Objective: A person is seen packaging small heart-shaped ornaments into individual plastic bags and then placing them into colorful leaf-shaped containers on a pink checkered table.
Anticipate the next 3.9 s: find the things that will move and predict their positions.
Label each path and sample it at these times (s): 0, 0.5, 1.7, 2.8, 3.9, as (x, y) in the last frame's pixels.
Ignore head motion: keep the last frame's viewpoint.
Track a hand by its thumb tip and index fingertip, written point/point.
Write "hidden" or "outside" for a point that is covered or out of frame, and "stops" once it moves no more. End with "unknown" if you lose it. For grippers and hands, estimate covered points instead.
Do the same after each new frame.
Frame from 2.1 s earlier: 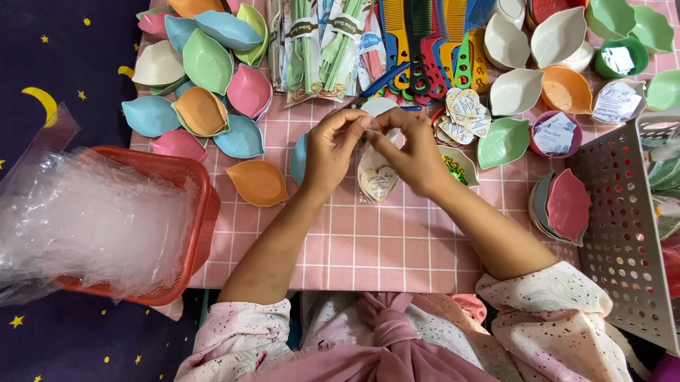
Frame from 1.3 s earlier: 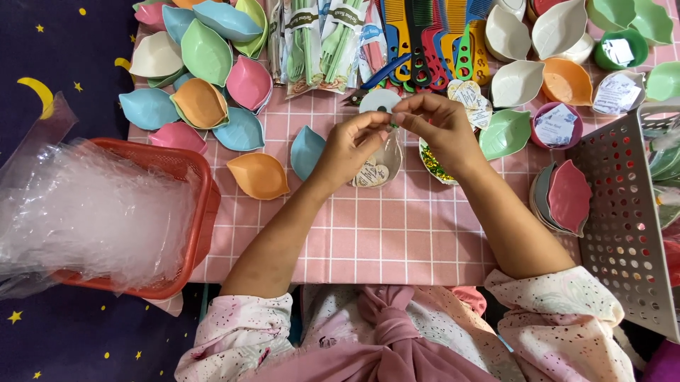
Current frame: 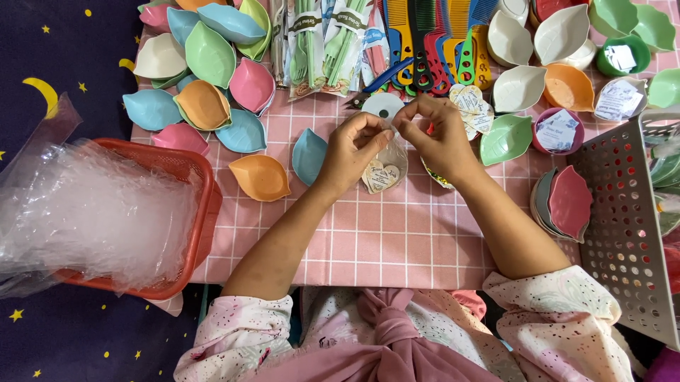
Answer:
cream leaf dish with heart tag in clear wrapper: (385, 167) (386, 165) (393, 166) (392, 165) (376, 122)
left hand: (391, 134)/(389, 130) (392, 133)/(389, 127) (377, 123)/(379, 122) (379, 126)/(385, 125) (336, 95)/(348, 91)
right hand: (394, 122)/(392, 121) (398, 120)/(397, 120) (385, 129)/(387, 129) (388, 124)/(387, 125) (408, 114)/(418, 112)

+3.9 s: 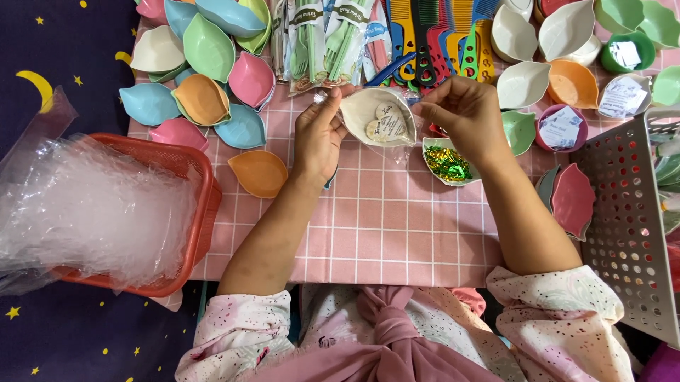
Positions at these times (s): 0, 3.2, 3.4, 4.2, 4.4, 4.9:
cream leaf dish with heart tag in clear wrapper: (377, 118) hidden (679, 271) hidden hidden hidden

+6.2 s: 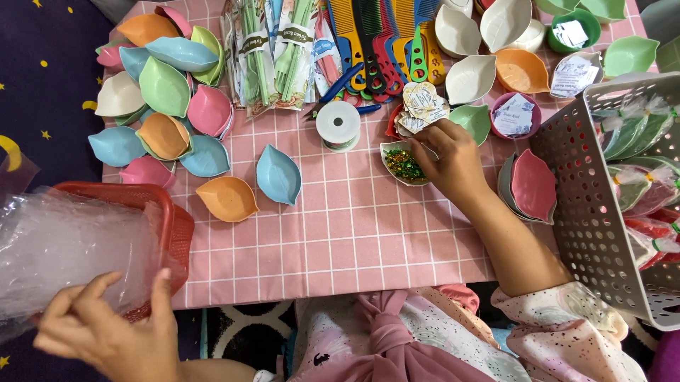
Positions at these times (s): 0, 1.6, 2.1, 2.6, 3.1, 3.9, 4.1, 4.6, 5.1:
blue leaf-shaped dish: (278, 175) (278, 175) (316, 150) (396, 111) (359, 154) (347, 175) (344, 187) (342, 195) (342, 188)
clear plastic bag: hidden (167, 282) (281, 208) (331, 205) (328, 218) (329, 226) (331, 225) (329, 224) (331, 219)
left hand: (162, 267)/(114, 276) (51, 374)/(66, 344) (251, 162)/(270, 169) (332, 168)/(342, 175) (337, 169)/(344, 171) (343, 194)/(347, 151) (341, 187)/(344, 151) (335, 172)/(343, 156) (327, 168)/(338, 153)
right hand: (413, 141)/(417, 141) (311, 205)/(300, 180) (334, 167)/(344, 164) (442, 88)/(429, 77) (384, 123)/(371, 121) (358, 143)/(353, 144) (352, 159)/(348, 156) (358, 156)/(352, 157) (359, 159)/(350, 158)

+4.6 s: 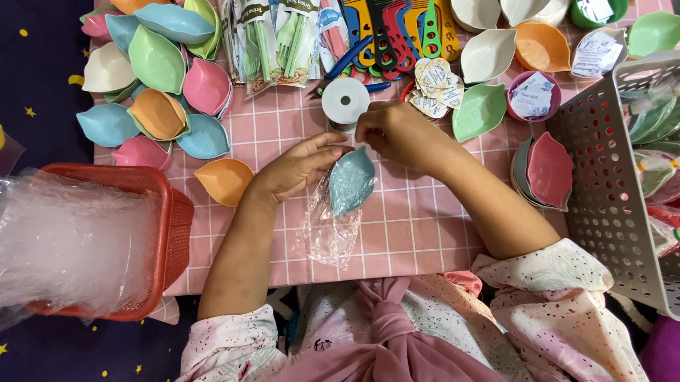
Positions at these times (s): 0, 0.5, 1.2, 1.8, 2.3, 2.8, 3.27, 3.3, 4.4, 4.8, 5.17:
blue leaf-shaped dish: (353, 180) (353, 173) (359, 179) (360, 177) (359, 175) (360, 176) (358, 176) (358, 175) (360, 177) (358, 176) (356, 165)
clear plastic bag: (336, 210) (338, 204) (351, 194) (353, 193) (352, 191) (353, 191) (352, 191) (352, 191) (354, 190) (353, 189) (355, 175)
heart-shaped paper tag: hidden hidden hidden hidden hidden hidden (427, 92) (427, 92) (372, 152) (357, 176) (355, 162)
left hand: (342, 154)/(350, 137) (334, 150)/(345, 135) (349, 150)/(366, 149) (358, 149)/(374, 153) (353, 149)/(369, 160) (353, 150)/(371, 155) (352, 147)/(370, 156) (351, 147)/(370, 156) (353, 135)/(374, 149) (349, 128)/(375, 146) (351, 143)/(365, 143)
right hand: (367, 137)/(360, 139) (368, 141)/(359, 140) (367, 142)/(365, 144) (383, 129)/(374, 126) (438, 77)/(450, 64) (439, 77)/(431, 67) (423, 107)/(440, 83) (423, 106)/(440, 83) (375, 140)/(369, 136) (364, 134)/(356, 138) (372, 146)/(367, 120)

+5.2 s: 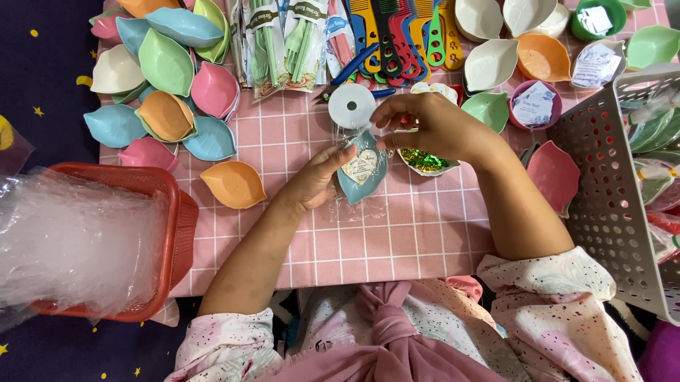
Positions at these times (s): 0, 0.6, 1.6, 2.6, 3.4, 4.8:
blue leaf-shaped dish: (361, 168) (364, 185) (361, 180) (352, 198) (360, 192) (358, 193)
heart-shaped paper tag: (360, 166) (362, 183) (362, 180) (351, 201) (359, 193) (358, 196)
left hand: (356, 146)/(369, 147) (358, 143)/(378, 142) (353, 142)/(371, 124) (358, 159)/(365, 162) (355, 152)/(359, 147) (358, 155)/(367, 150)
right hand: (378, 149)/(373, 124) (364, 149)/(359, 148) (382, 150)/(374, 119) (372, 145)/(360, 149) (372, 155)/(369, 150) (368, 153)/(365, 150)

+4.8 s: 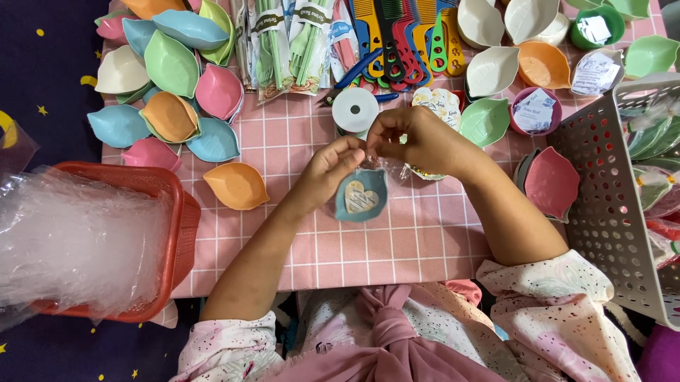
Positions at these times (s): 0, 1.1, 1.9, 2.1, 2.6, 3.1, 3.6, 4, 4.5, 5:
blue leaf-shaped dish: (360, 195) (365, 187) (363, 191) (361, 192) (368, 190) (381, 179) (375, 177) (378, 175) (376, 174) (376, 181)
clear plastic bag: (363, 185) (367, 178) (364, 182) (361, 183) (365, 180) (376, 173) stops
heart-shaped paper tag: (360, 198) (366, 188) (361, 194) (357, 194) (367, 191) (380, 177) (372, 177) (375, 176) (374, 173) (373, 184)
left hand: (361, 158)/(370, 153) (363, 159)/(363, 149) (360, 156)/(358, 153) (351, 154)/(351, 153) (346, 154)/(345, 153) (355, 154)/(357, 138) (357, 153)/(362, 139) (358, 155)/(361, 150) (355, 156)/(371, 152) (351, 151)/(355, 148)
right hand: (372, 156)/(369, 153) (362, 153)/(361, 154) (368, 153)/(358, 151) (367, 151)/(356, 138) (357, 158)/(359, 158) (362, 158)/(361, 155) (359, 160)/(361, 151) (370, 155)/(369, 150) (366, 155)/(368, 149) (365, 151)/(364, 147)

